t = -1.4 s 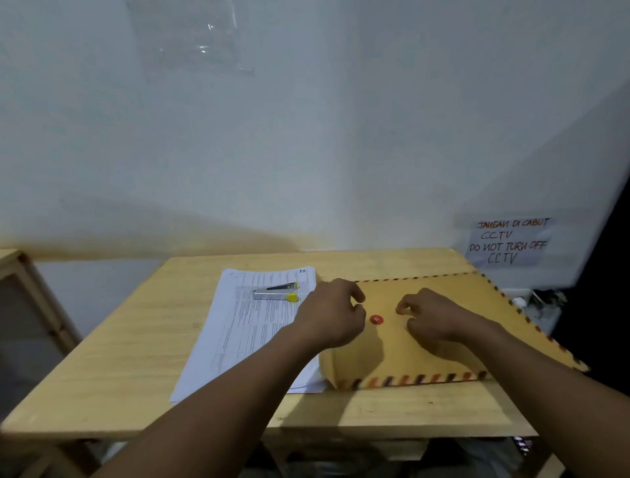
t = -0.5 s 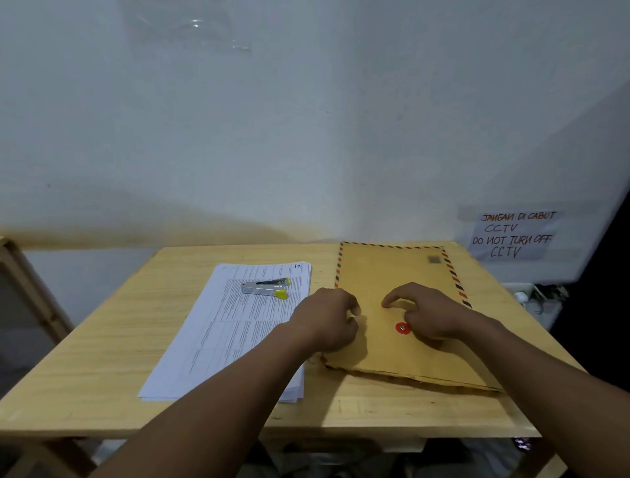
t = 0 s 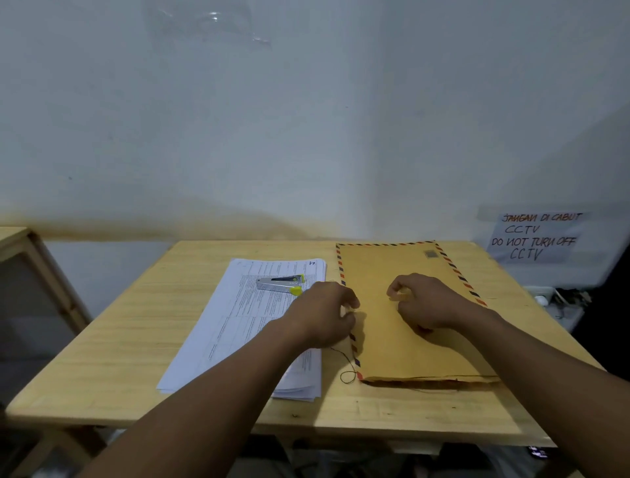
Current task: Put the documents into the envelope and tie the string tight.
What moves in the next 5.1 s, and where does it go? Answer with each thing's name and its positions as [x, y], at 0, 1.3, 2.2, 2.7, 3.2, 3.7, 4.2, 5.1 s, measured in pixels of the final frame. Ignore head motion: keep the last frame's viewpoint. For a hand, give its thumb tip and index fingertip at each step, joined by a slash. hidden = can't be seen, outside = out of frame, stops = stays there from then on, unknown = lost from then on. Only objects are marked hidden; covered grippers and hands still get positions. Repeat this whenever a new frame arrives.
stack of white printed documents: [258, 320] [258, 320] [267, 321] [268, 329] [262, 282] [311, 215] [367, 255] [453, 305]
small silver and yellow stapler: [282, 285] [280, 254] [289, 252] stops
left hand: [355, 311]/[358, 301] [256, 285]/[252, 277] [237, 300]/[235, 296] [236, 304]/[235, 290] [233, 246]/[247, 228] [285, 179]/[294, 157] [333, 238]/[336, 223] [386, 330]/[386, 328]
right hand: [396, 303]/[385, 294] [286, 254]/[286, 249] [320, 296]/[328, 295] [323, 294]/[317, 286] [314, 262]/[318, 266] [371, 225]/[366, 228] [432, 242]/[426, 237] [519, 296]/[504, 286]

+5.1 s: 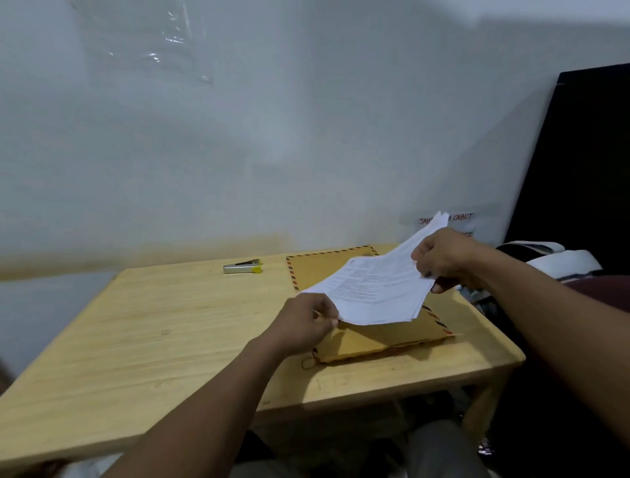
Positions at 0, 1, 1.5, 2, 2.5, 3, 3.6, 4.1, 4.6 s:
brown string-tie envelope with striped border: [352, 294] [331, 284] [344, 289] [346, 288] [332, 288] [327, 288] stops
stack of white printed documents: [379, 284] [431, 276] [465, 316] [426, 309] [372, 319] [351, 326] [346, 337] hidden hidden
left hand: [335, 318]/[335, 317] [328, 340]/[327, 313] [349, 347]/[352, 315] [357, 343]/[359, 309] [346, 354]/[353, 309] [339, 351]/[344, 313] [337, 364]/[329, 339] [313, 329]/[306, 336] [304, 324]/[295, 339]
right hand: [426, 275]/[416, 270] [520, 262]/[496, 255] [572, 290]/[559, 294] [517, 290]/[505, 286] [403, 299]/[400, 303] [374, 323]/[379, 309] [371, 312]/[378, 310] [337, 327]/[347, 334] [341, 314]/[346, 315]

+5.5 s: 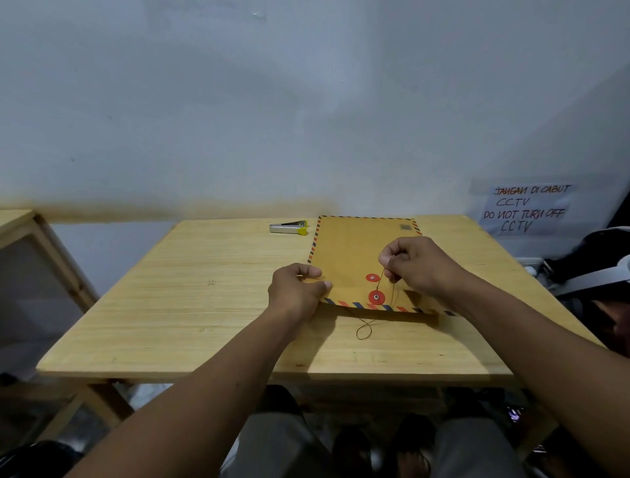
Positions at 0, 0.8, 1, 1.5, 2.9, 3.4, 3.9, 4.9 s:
brown string-tie envelope with striped border: [369, 256] [388, 296] [383, 295] [401, 281] [405, 318] stops
left hand: [332, 282]/[320, 275] [303, 286]/[313, 275] [308, 279]/[319, 265] [321, 285]/[310, 276] [307, 277]/[315, 265] [306, 277]/[309, 268] [306, 277]/[311, 268] [311, 291]/[326, 265]
right hand: [382, 258]/[379, 262] [383, 296]/[385, 298] [376, 285]/[378, 291] [370, 271]/[371, 272] [359, 281]/[348, 278] [363, 282]/[357, 282] [372, 277]/[358, 272] [371, 275]/[356, 269]

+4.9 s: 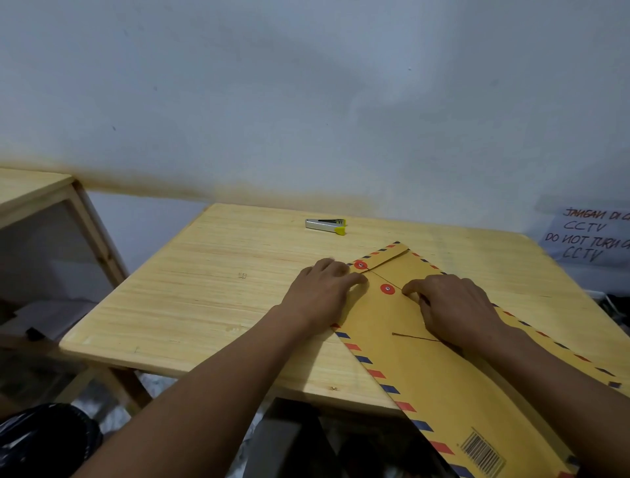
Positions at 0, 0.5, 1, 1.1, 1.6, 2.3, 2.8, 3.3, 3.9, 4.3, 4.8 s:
brown string-tie envelope with striped border: [458, 350] [458, 348] [459, 351] [459, 353] [426, 374] [425, 362] [422, 364] [418, 373] [419, 366] stops
left hand: [347, 299]/[367, 272] [354, 305]/[389, 281] [345, 280]/[343, 280] [345, 281]/[346, 282] [335, 287]/[351, 280] stops
right hand: [418, 292]/[399, 281] [412, 297]/[393, 289] [405, 296]/[401, 296] [396, 300]/[391, 300] [366, 282]/[365, 283] [363, 269]/[368, 270] [392, 278]/[391, 281] [393, 310]/[386, 309] [370, 280]/[369, 284] [370, 265]/[370, 271] [360, 271]/[367, 273]

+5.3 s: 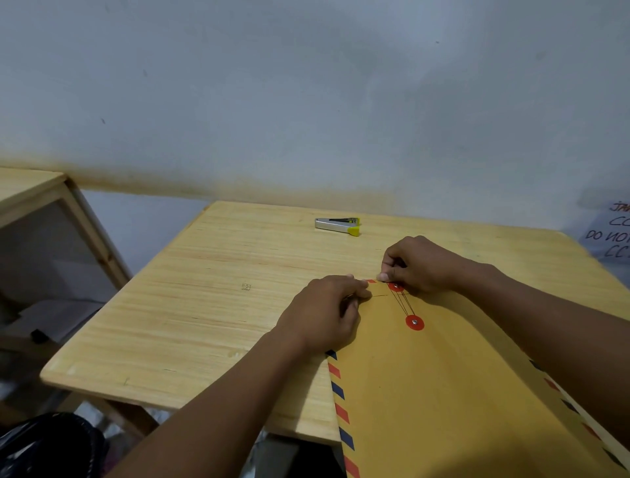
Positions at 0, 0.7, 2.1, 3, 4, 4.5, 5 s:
brown string-tie envelope with striped border: [451, 387] [453, 388] [451, 390] [452, 392] [395, 285] [424, 329] [439, 309]
left hand: [355, 302]/[370, 290] [356, 301]/[371, 289] [364, 305]/[381, 276] [366, 298]/[378, 285] [399, 149]/[391, 133] [362, 274]/[369, 262] [370, 274]/[368, 265]
right hand: [378, 276]/[384, 279] [383, 274]/[391, 277] [401, 281]/[407, 285] [493, 312]/[488, 307] [421, 165]/[414, 169] [410, 293]/[409, 276] [424, 280]/[415, 264]

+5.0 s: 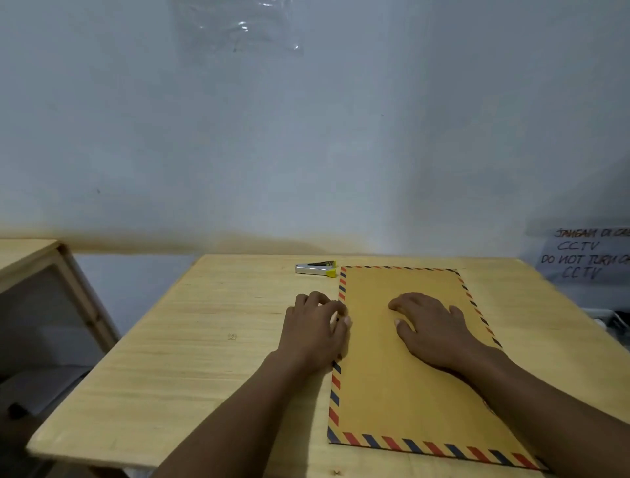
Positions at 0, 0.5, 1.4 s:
brown string-tie envelope with striped border: [413, 343] [410, 332] [412, 329]
small silver and yellow stapler: [316, 269] [320, 269] [300, 308]
left hand: [346, 315]/[345, 306] [328, 284]/[320, 273] [291, 310]/[291, 314]
right hand: [397, 317]/[389, 302] [396, 307]/[386, 292] [379, 325]/[378, 306]

